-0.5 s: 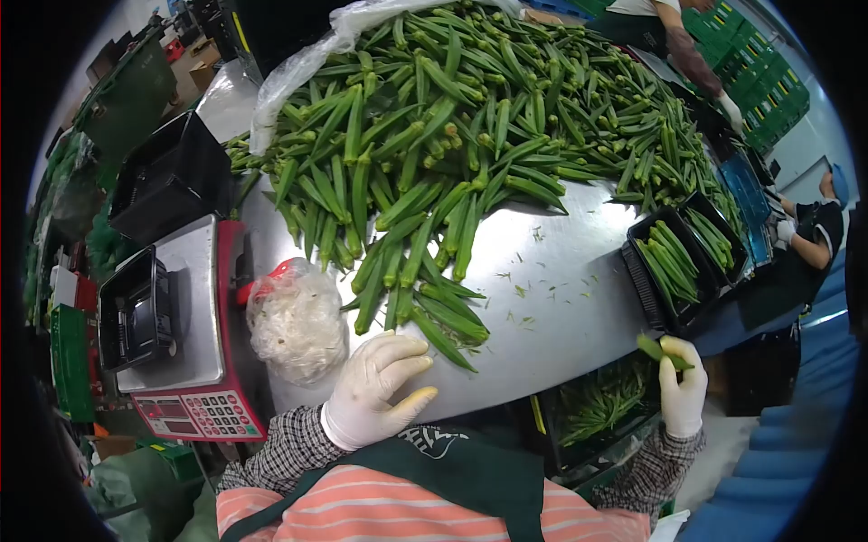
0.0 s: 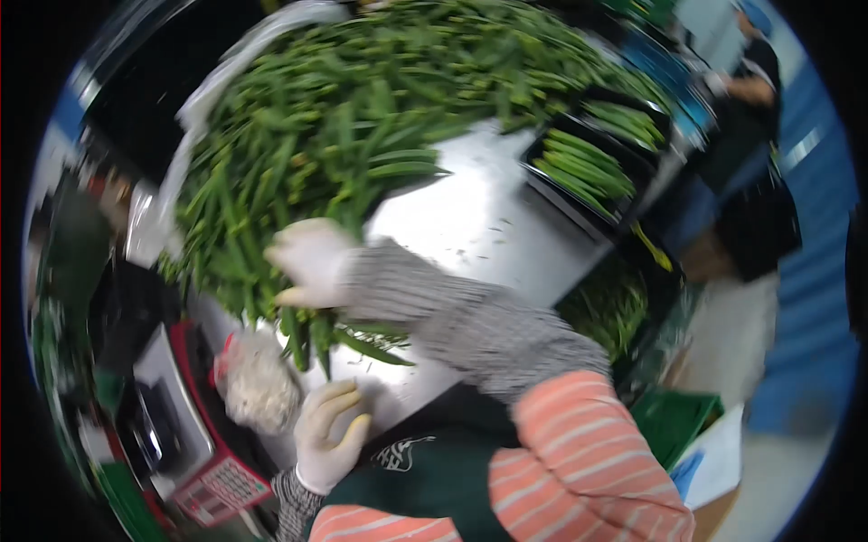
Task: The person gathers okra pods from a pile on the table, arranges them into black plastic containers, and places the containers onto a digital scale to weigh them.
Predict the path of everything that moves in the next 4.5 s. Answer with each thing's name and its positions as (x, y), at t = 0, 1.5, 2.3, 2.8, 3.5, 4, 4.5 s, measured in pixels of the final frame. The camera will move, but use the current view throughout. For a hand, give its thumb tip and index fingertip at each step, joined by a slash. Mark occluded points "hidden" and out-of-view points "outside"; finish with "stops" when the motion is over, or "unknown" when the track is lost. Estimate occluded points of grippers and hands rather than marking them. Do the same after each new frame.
bunch of okra pods: hidden (354, 376) (367, 369) (355, 378) (347, 388) (352, 387) (347, 394)
slender okra pod: hidden hidden hidden (462, 232) (514, 242) (549, 249) (549, 249)
green okra pod: hidden (358, 280) (358, 280) (358, 280) (358, 280) (420, 323) (316, 356)
left hand: (363, 421)/(354, 398) (361, 367)/(376, 347) (356, 362)/(374, 336) (346, 371)/(366, 344) (335, 384)/(353, 352) (347, 380)/(362, 351) (335, 388)/(350, 357)
right hand: (290, 301)/(288, 258) (466, 303)/(463, 282) (406, 284)/(400, 258) (494, 219)/(482, 216) (427, 235)/(429, 223) (446, 313)/(435, 302) (369, 371)/(355, 338)

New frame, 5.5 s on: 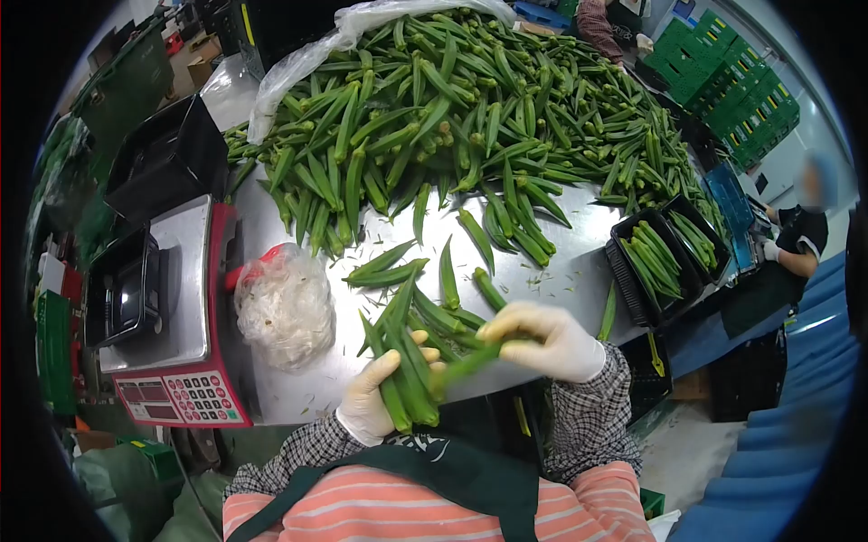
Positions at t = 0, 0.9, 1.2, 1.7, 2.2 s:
bunch of okra pods: (404, 378) (414, 399) (429, 407) (444, 410) (416, 394)
green okra pod: (491, 291) (466, 336) (436, 372) hidden hidden
left hand: (396, 356)/(427, 338) (406, 383)/(431, 360) (422, 383)/(452, 371) (435, 386)/(460, 366) (394, 375)/(429, 351)
right hand: (503, 349)/(484, 332) (482, 356)/(477, 343) (467, 382)/(455, 362) (489, 387)/(474, 374) (565, 348)/(569, 330)

